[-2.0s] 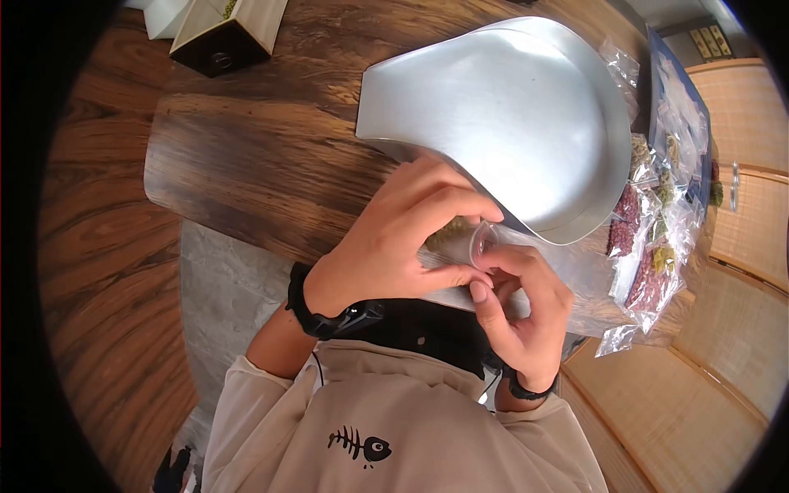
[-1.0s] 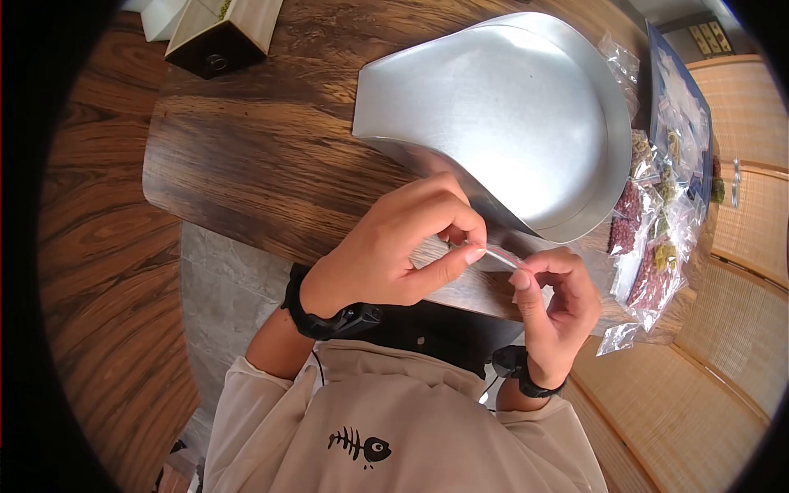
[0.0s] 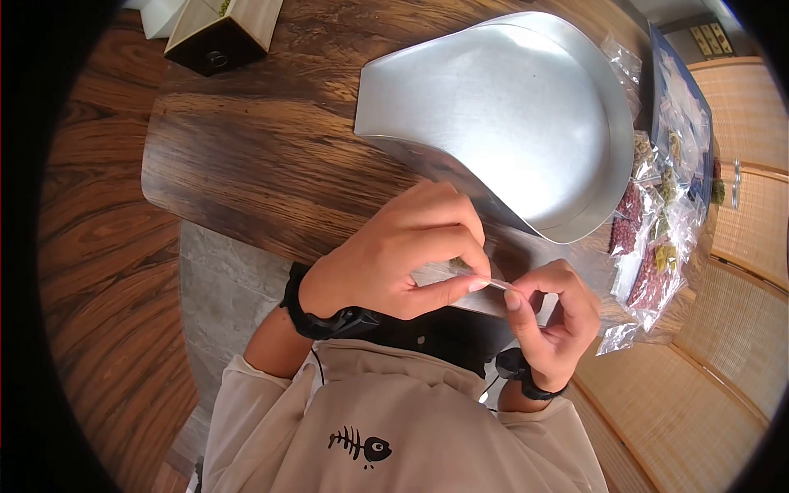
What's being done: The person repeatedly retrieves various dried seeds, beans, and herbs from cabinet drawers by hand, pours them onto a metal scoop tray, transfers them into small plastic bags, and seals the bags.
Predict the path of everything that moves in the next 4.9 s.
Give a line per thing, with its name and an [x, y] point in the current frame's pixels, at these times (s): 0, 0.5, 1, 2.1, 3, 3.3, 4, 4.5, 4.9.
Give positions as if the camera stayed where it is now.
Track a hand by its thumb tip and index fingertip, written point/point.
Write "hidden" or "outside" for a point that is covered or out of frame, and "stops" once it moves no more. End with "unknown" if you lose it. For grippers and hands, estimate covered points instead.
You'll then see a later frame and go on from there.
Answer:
small zip bag of green beans: [496, 271] [509, 279] [480, 278] [643, 221] stops
wooden drawer of green beans: [223, 28] [223, 28] [223, 28] [232, 12] outside outside hidden hidden hidden
left hand: [474, 280]/[476, 275] [475, 281]/[476, 279] [468, 283]/[473, 280] outside outside outside outside outside outside
right hand: [507, 289]/[520, 287] [528, 299]/[542, 299] [517, 295]/[529, 290] [570, 267]/[570, 262] [567, 274]/[570, 270] stops

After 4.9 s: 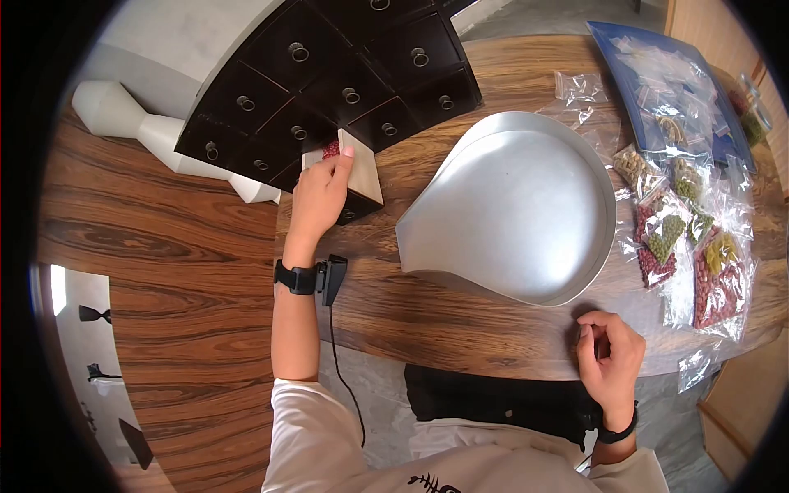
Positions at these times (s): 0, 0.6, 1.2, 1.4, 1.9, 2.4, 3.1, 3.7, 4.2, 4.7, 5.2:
handful of red beans: hidden [326, 152] [460, 224] [463, 221] [478, 217] [492, 214] [511, 220] stops
small clear zip bag: [698, 367] [698, 367] [698, 367] [698, 367] [698, 367] [698, 367] [698, 367] [698, 367] [696, 361] [508, 363] [494, 361]
left hand: [349, 147]/[341, 178] [331, 136]/[329, 160] [481, 198]/[450, 223] [484, 195]/[456, 223] [506, 199]/[477, 207] [512, 188]/[498, 218] [483, 252]/[497, 237] [518, 353]/[513, 354] [517, 346]/[513, 345] [508, 380]/[500, 359] [510, 361]/[488, 355]
right hand: [587, 328]/[587, 323] [587, 326]/[587, 322] [587, 327]/[587, 322] [587, 326]/[587, 322] [586, 327]/[586, 322] [587, 327]/[587, 322] [587, 328]/[589, 321] [729, 279]/[744, 238] [713, 350]/[708, 373] [541, 355]/[549, 356] [522, 366]/[544, 363]

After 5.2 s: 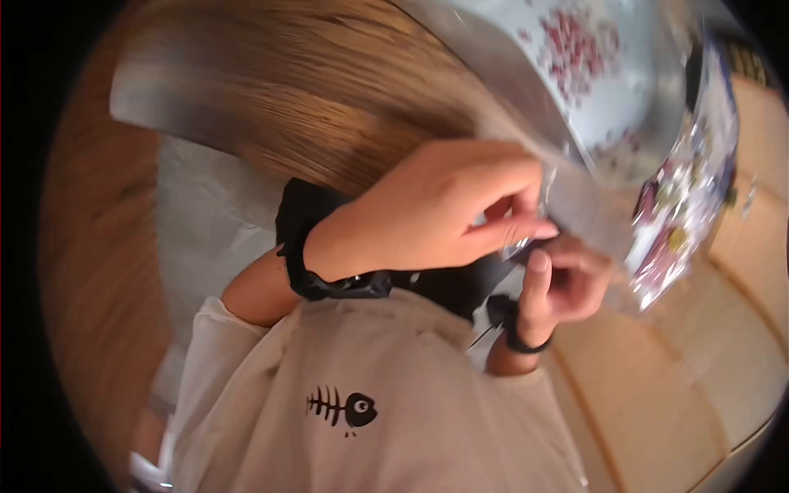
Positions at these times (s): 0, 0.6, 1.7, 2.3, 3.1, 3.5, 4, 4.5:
small clear zip bag: [530, 228] [521, 220] [581, 191] [597, 194] [653, 261] [620, 270] [629, 317] [627, 301]
left hand: [534, 232]/[508, 210] [499, 230]/[517, 232] [522, 230]/[535, 228] [521, 239]/[535, 228] [526, 294]/[550, 307] [526, 268]/[586, 263] [525, 321]/[585, 271] [522, 317]/[585, 250]
right hand: [531, 242]/[559, 250] [500, 251]/[534, 234] [500, 243]/[536, 220] [535, 236]/[550, 222] [553, 267]/[575, 283] [538, 266]/[555, 277] [552, 284]/[564, 298] [555, 273]/[571, 281]

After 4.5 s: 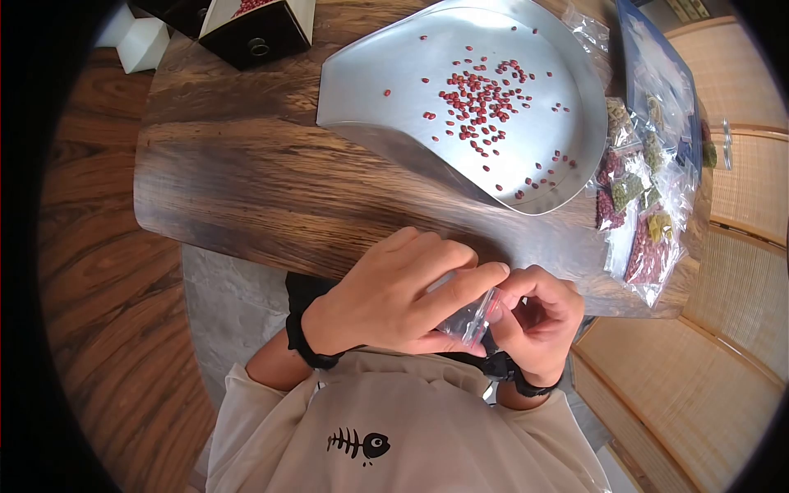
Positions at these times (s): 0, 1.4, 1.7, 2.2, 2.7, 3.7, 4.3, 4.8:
handful of red beans: [480, 101] [564, 123] [600, 158] [586, 174] [557, 233] [548, 229] [528, 230] [521, 222]
small clear zip bag: [466, 313] [396, 188] [405, 185] [402, 189] [419, 194] [415, 190] stops
metal scoop tray: [480, 99] [541, 116] [574, 144] [570, 147] [589, 148] [617, 128] [619, 130] [628, 128]
left hand: [473, 346]/[499, 274] [441, 214]/[406, 166] [441, 208]/[411, 157] [443, 214]/[410, 161] [452, 222]/[417, 166] [453, 219]/[422, 157] [448, 222]/[409, 156] [455, 220]/[414, 157]
right hand: [483, 301]/[498, 305] [615, 237]/[623, 205] [640, 265]/[654, 229] [641, 269]/[659, 233] [656, 280]/[688, 247] [683, 315]/[705, 281] [691, 326]/[711, 289] [695, 338]/[713, 298]

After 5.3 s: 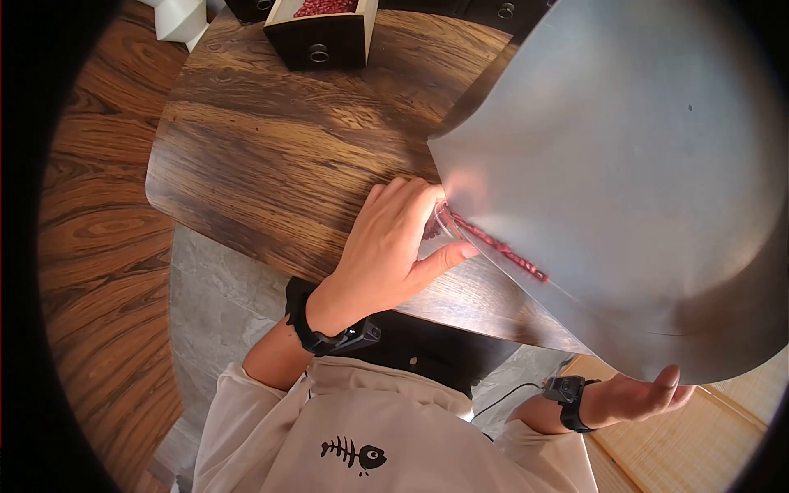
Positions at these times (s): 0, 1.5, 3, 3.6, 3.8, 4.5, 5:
handful of red beans: [481, 237] [442, 245] [465, 265] [471, 272] [473, 275] stops
small clear zip bag: [438, 224] [447, 242] [473, 266] [480, 283] [478, 284] [486, 282] [483, 278]
metal scoop tray: [629, 191] [509, 145] [500, 144] stops
left hand: [473, 255]/[446, 193] [477, 278]/[480, 215] [468, 274]/[484, 251] [472, 287]/[479, 277] [471, 289]/[475, 280] [477, 283]/[476, 276] [471, 262]/[468, 257]
right hand: [681, 373]/[693, 343] [567, 248]/[548, 239] [486, 277]/[508, 253] [492, 292]/[505, 284] [489, 293]/[503, 286] [495, 292]/[508, 284] [499, 286]/[510, 280]

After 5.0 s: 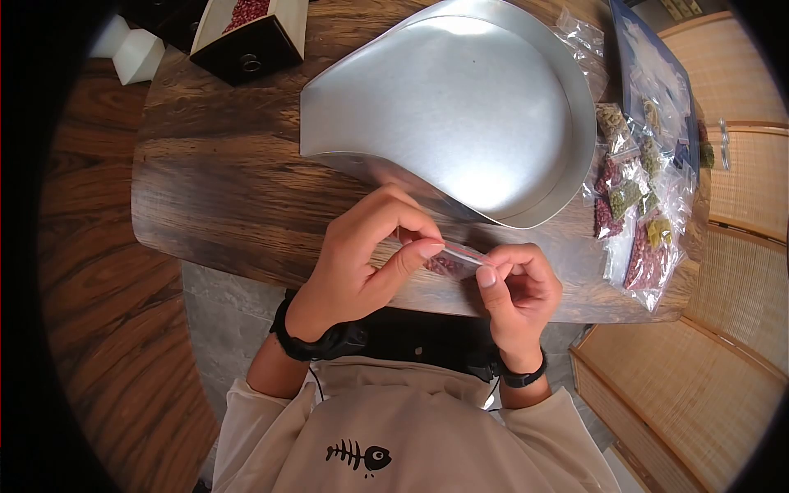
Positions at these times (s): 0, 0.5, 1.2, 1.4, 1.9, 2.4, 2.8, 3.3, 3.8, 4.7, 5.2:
handful of red beans: [445, 264] [444, 265] hidden hidden hidden hidden hidden [458, 261] [515, 247] [593, 225] [593, 225]
small clear zip bag: [452, 260] [451, 261] [456, 269] [456, 270] [456, 270] [454, 273] [457, 269] [459, 267] [489, 288] [598, 220] [598, 220]
left hand: [434, 245]/[429, 240] [432, 244]/[428, 240] [444, 274]/[442, 264] [443, 275]/[441, 267] [442, 275]/[441, 267] [440, 276]/[444, 269] [440, 273]/[440, 264] [441, 272]/[437, 262] [450, 281]/[449, 272] [451, 277]/[448, 272] [274, 140]/[272, 91]
right hand: [475, 266]/[486, 258] [474, 266]/[486, 261] [466, 274]/[477, 264] [462, 274]/[475, 265] [462, 274]/[473, 266] [456, 278]/[467, 268] [467, 276]/[481, 266] [473, 276]/[488, 270] [536, 308]/[541, 311] [690, 247]/[698, 232] [590, 274]/[614, 241]

